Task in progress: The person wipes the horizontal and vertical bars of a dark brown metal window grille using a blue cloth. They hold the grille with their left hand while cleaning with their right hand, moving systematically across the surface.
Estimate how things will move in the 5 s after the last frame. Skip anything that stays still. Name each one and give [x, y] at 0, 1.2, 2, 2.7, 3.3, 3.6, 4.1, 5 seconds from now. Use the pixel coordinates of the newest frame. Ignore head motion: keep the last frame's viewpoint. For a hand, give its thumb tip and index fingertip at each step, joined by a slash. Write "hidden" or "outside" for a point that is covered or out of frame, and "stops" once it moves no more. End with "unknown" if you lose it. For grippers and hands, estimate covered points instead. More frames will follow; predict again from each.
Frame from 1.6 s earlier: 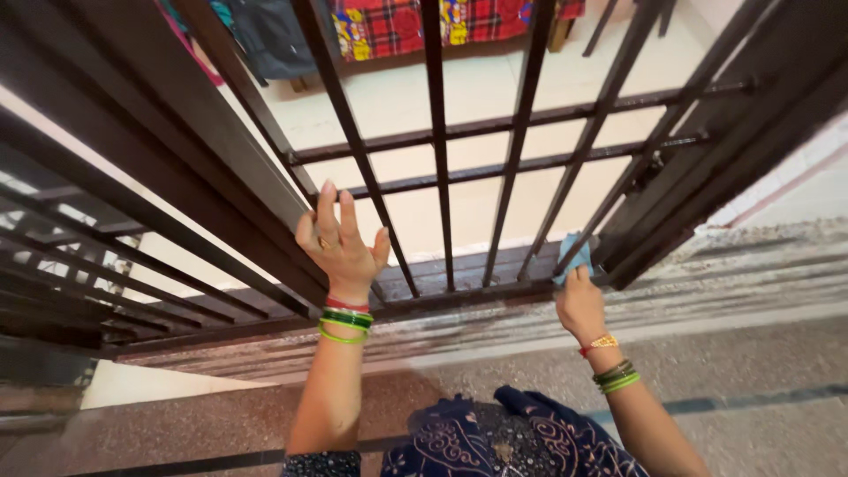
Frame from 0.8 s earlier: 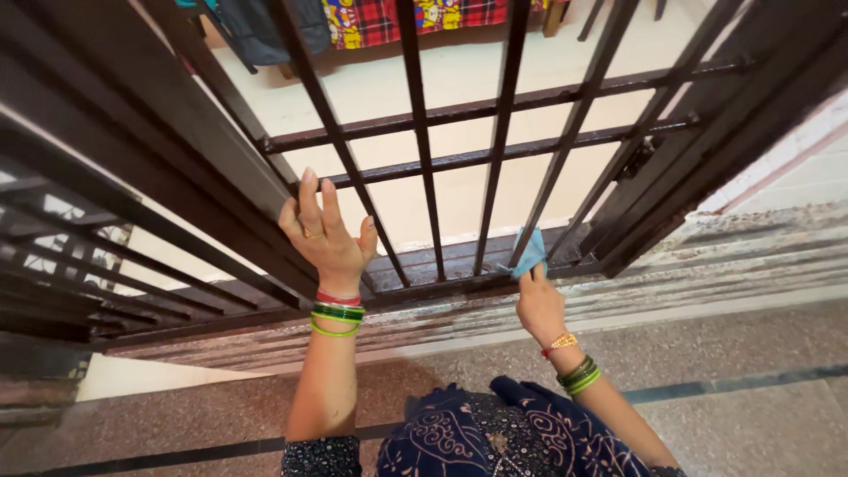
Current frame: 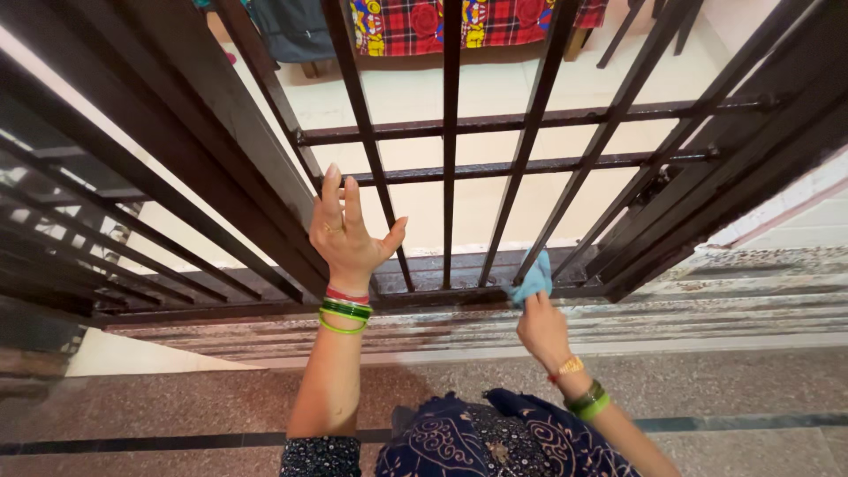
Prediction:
blue cloth: [534, 277] [499, 276] [462, 276] [470, 290] [567, 320] [541, 300] [467, 272] [528, 258]
right hand: [528, 314]/[527, 297] [499, 304]/[498, 276] [469, 300]/[465, 279] [490, 318]/[479, 306] [559, 328]/[570, 315] [520, 317]/[540, 302] [435, 319]/[448, 290] [513, 294]/[524, 259]

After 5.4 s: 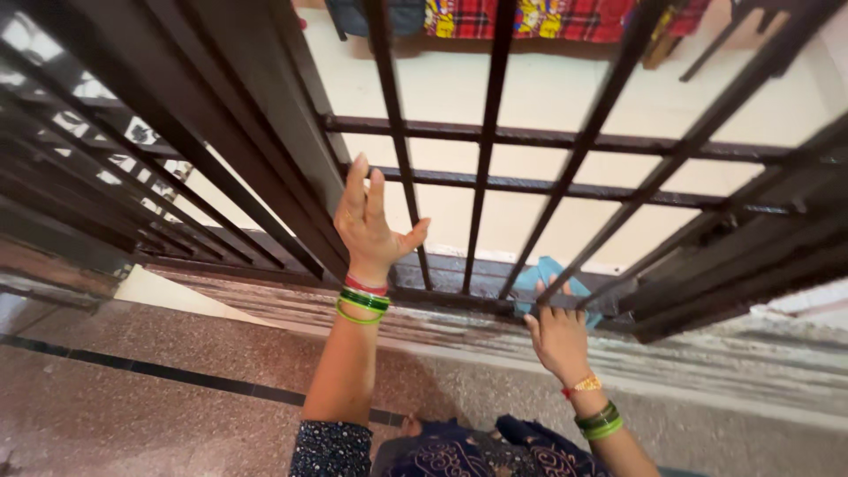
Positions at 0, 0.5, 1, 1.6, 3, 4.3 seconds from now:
blue cloth: [553, 286] [520, 267] [449, 269] [545, 284] [451, 265] [452, 264]
left hand: [429, 211]/[377, 169] [437, 209]/[388, 169] [448, 215]/[403, 172] [449, 215]/[404, 172] [452, 220]/[403, 175] [444, 222]/[396, 178]
right hand: [529, 316]/[545, 284] [511, 292]/[521, 266] [402, 296]/[403, 270] [525, 318]/[549, 306] [434, 300]/[431, 266] [425, 308]/[428, 256]

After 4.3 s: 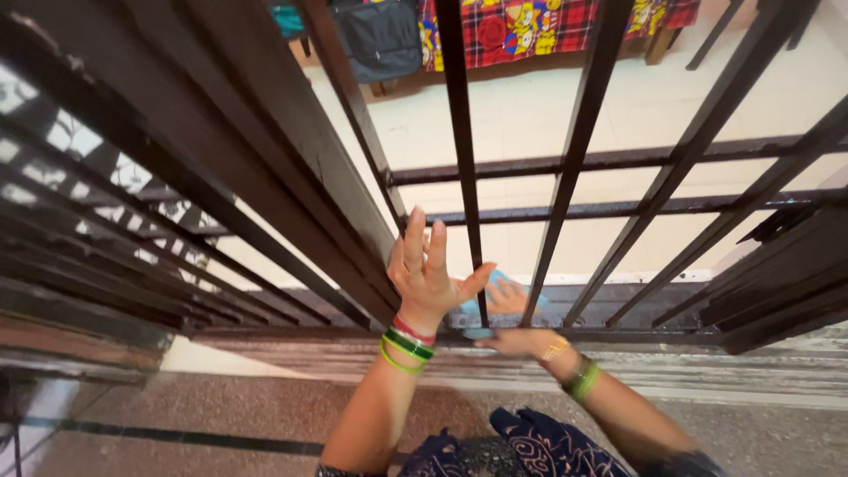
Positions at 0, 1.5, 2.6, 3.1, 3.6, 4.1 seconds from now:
blue cloth: [500, 297] [518, 302] [609, 299] [497, 305] [610, 310] [540, 302]
left hand: [494, 258]/[439, 220] [528, 260]/[476, 216] [520, 257]/[459, 209] [521, 255]/[465, 214] [512, 253]/[452, 213] [499, 250]/[445, 214]
right hand: [477, 347]/[472, 291] [489, 348]/[501, 299] [576, 336]/[594, 295] [478, 351]/[479, 331] [599, 351]/[603, 319] [536, 347]/[534, 305]

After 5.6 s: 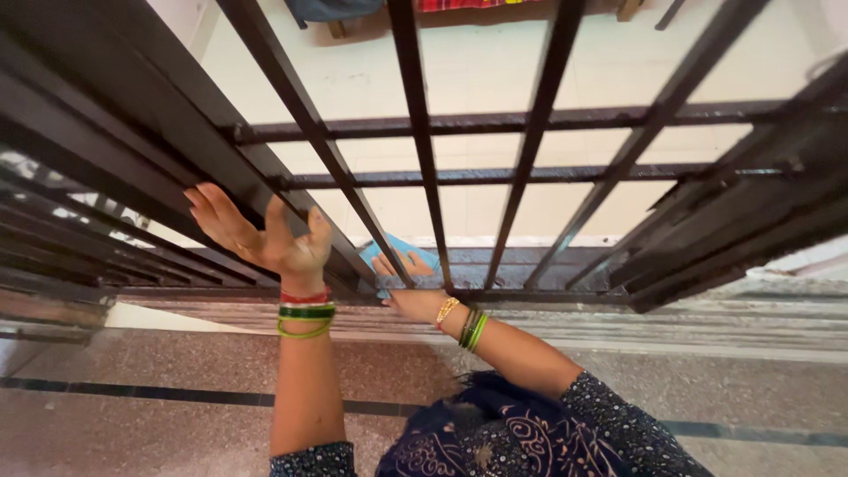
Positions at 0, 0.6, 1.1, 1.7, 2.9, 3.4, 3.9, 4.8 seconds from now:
blue cloth: [395, 260] [571, 310] [721, 344] [619, 265] [623, 293] [627, 286] [740, 177] [665, 227]
right hand: [386, 305]/[377, 260] [577, 339]/[569, 299] [659, 348]/[677, 329] [604, 300]/[610, 292] [603, 324]/[622, 293] [601, 314]/[620, 295] [744, 189]/[760, 165] [669, 243]/[690, 222]

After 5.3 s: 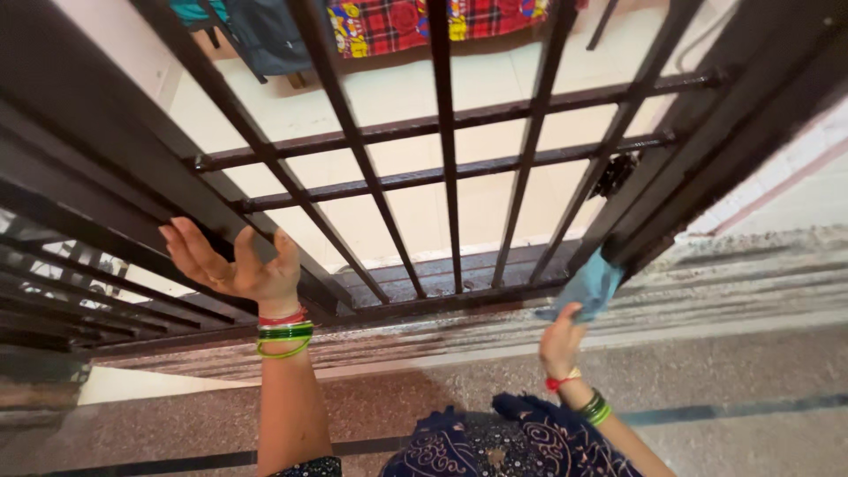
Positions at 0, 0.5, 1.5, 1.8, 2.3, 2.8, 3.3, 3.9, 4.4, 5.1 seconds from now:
blue cloth: [588, 286] [567, 180] [511, 282] [503, 211] [496, 247] [511, 306] [444, 230] [444, 273] [409, 351] [398, 226]
left hand: [274, 233]/[251, 236] [273, 231]/[253, 236] [275, 234]/[253, 242] [275, 232]/[257, 238] [276, 235]/[255, 240] [281, 234]/[256, 238] [283, 231]/[259, 236] [278, 228]/[260, 235] [376, 346]/[406, 323] [431, 211]/[431, 214]
right hand: [567, 303]/[566, 297] [607, 184]/[595, 173] [507, 289]/[507, 277] [503, 209]/[502, 193] [492, 250]/[482, 245] [506, 318]/[505, 308] [451, 246]/[448, 223] [454, 266]/[445, 260] [422, 409]/[397, 346] [591, 218]/[607, 187]

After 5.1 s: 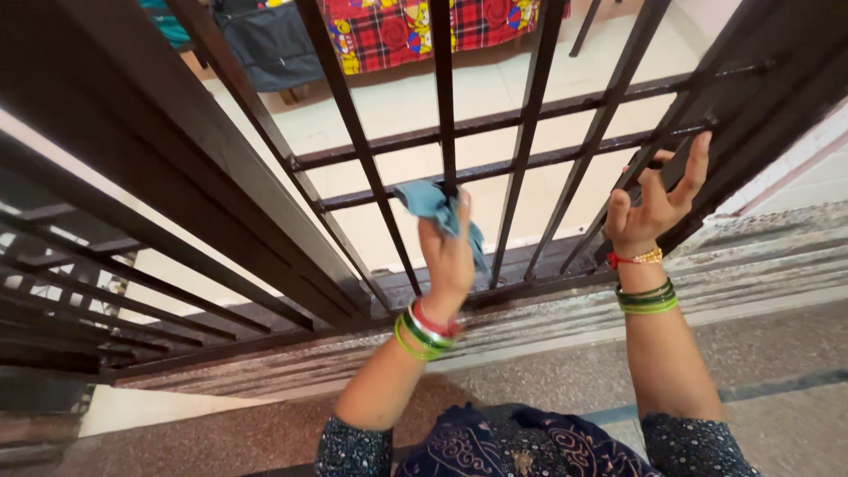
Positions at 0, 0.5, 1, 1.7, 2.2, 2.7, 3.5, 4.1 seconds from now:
blue cloth: [437, 215] [440, 231] [449, 277] [353, 335] [356, 240] [386, 281] [287, 344] [289, 233]
left hand: [469, 198]/[468, 202] [460, 211]/[456, 217] [464, 260]/[457, 266] [346, 364]/[338, 330] [359, 213]/[378, 221] [395, 268]/[410, 275] [282, 362]/[297, 324] [291, 229]/[303, 215]
right hand: [619, 197]/[629, 169] [617, 185]/[640, 158] [613, 186]/[667, 163] [610, 191]/[645, 169] [610, 192]/[643, 173] [612, 190]/[645, 169] [615, 191]/[639, 175] [612, 190]/[637, 173]

